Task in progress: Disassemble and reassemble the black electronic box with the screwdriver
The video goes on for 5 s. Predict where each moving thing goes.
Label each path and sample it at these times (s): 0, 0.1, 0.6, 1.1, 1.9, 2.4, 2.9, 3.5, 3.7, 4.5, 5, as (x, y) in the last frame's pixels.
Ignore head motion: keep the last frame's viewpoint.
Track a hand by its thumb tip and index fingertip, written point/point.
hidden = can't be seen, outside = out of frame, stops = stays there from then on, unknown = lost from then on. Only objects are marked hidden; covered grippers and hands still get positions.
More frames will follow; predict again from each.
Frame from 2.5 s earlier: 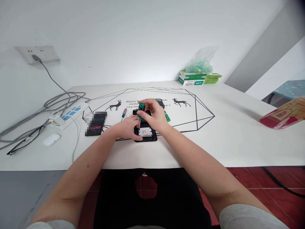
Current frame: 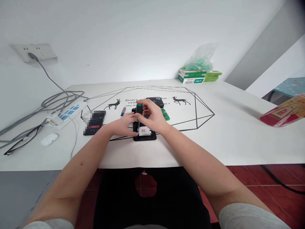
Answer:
right hand: (136, 114)/(134, 104) (136, 114)/(134, 104) (137, 114)/(134, 104) (134, 116)/(134, 108) (139, 111)/(136, 108) (141, 106)/(135, 108) (137, 112)/(135, 109) (139, 108)/(133, 109) (141, 107)/(134, 108) (139, 108)/(133, 107) (136, 112)/(137, 106)

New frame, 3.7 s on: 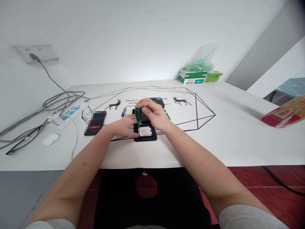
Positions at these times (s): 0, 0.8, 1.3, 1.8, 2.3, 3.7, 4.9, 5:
green and black screwdriver: (139, 117) (139, 116) (139, 116) (140, 116) (138, 116) (140, 115) (141, 111) (142, 111)
left hand: (138, 137)/(142, 126) (138, 137)/(142, 127) (138, 137)/(140, 127) (138, 137)/(141, 127) (138, 137)/(142, 127) (138, 137)/(142, 127) (140, 135)/(140, 133) (141, 135)/(140, 135)
right hand: (142, 107)/(135, 109) (139, 108)/(133, 108) (137, 113)/(138, 107) (141, 109)/(136, 107) (140, 109)/(136, 107) (142, 111)/(136, 104) (138, 111)/(140, 101) (138, 111)/(140, 101)

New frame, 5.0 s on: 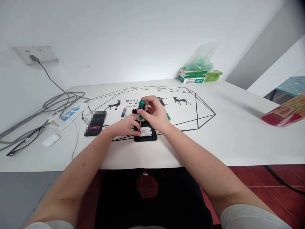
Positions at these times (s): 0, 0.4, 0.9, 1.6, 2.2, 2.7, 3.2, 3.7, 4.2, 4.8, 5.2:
green and black screwdriver: (142, 111) (142, 110) (149, 108) (149, 109) (149, 109) (149, 110) (149, 110) (149, 112) (151, 114) (149, 113) (152, 114)
left hand: (141, 135)/(140, 135) (141, 134)/(139, 135) (128, 116)/(128, 118) (146, 138)/(144, 133) (144, 137)/(143, 132) (144, 138)/(141, 133) (144, 139)/(141, 133) (144, 139)/(141, 132) (144, 139)/(141, 132) (145, 137)/(144, 130) (144, 134)/(143, 127)
right hand: (138, 111)/(140, 101) (139, 109)/(141, 100) (145, 105)/(147, 98) (146, 108)/(145, 101) (145, 108)/(145, 101) (145, 108)/(145, 101) (144, 109)/(145, 102) (140, 110)/(147, 104) (142, 107)/(151, 106) (150, 101)/(145, 104) (150, 104)/(150, 105)

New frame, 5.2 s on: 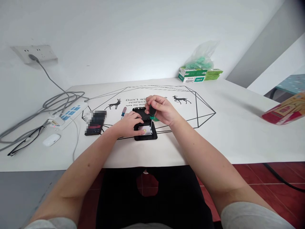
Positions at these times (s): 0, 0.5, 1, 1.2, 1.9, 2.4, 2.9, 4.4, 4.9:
left hand: (145, 133)/(144, 126) (144, 133)/(143, 126) (144, 132)/(143, 127) (144, 133)/(143, 127) (145, 133)/(146, 119) stops
right hand: (150, 103)/(150, 104) (151, 99)/(148, 103) (151, 97)/(147, 100) (148, 102)/(148, 102) (150, 100)/(147, 101) (150, 99)/(146, 101) (151, 101)/(146, 100) (150, 98)/(145, 98) (149, 99)/(146, 100)

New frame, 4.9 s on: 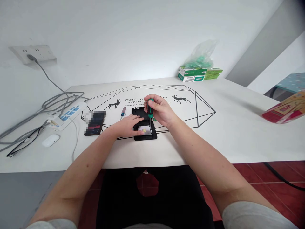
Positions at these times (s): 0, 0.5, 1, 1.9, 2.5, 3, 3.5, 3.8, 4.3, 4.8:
green and black screwdriver: (151, 110) (151, 110) (150, 109) (151, 110) (151, 108) (157, 103) (158, 103) (161, 106) (167, 108) (174, 112)
left hand: (144, 133)/(144, 120) (144, 133)/(144, 120) (144, 133)/(144, 120) (144, 133)/(144, 120) (144, 133)/(144, 120) (150, 129)/(149, 128) (143, 120)/(143, 123) (129, 113)/(129, 115) (129, 114)/(130, 114) (139, 123)/(138, 118)
right hand: (148, 99)/(145, 100) (149, 98)/(145, 101) (151, 95)/(145, 100) (147, 101)/(145, 100) (150, 97)/(148, 96) (161, 87)/(161, 89) (162, 87)/(161, 89) (159, 88)/(160, 91) (171, 107)/(171, 104) (152, 110)/(153, 110)

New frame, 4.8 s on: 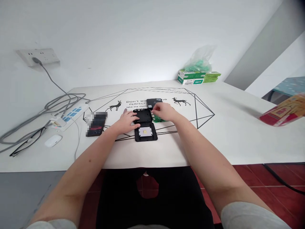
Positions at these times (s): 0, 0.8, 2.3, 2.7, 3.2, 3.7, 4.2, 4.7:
silver metal plate with yellow pad: (145, 132) (144, 132) (162, 130) stops
green circuit board: (159, 118) (159, 118) (157, 116) (155, 110) (140, 116) (140, 119) (144, 118) (144, 115)
right hand: (153, 113)/(154, 112) (146, 137)/(143, 134) (163, 123)/(162, 122) (159, 111)/(159, 112) (145, 122)/(145, 123) (146, 123)/(145, 125) (143, 125)/(149, 119) (150, 113)/(149, 111)

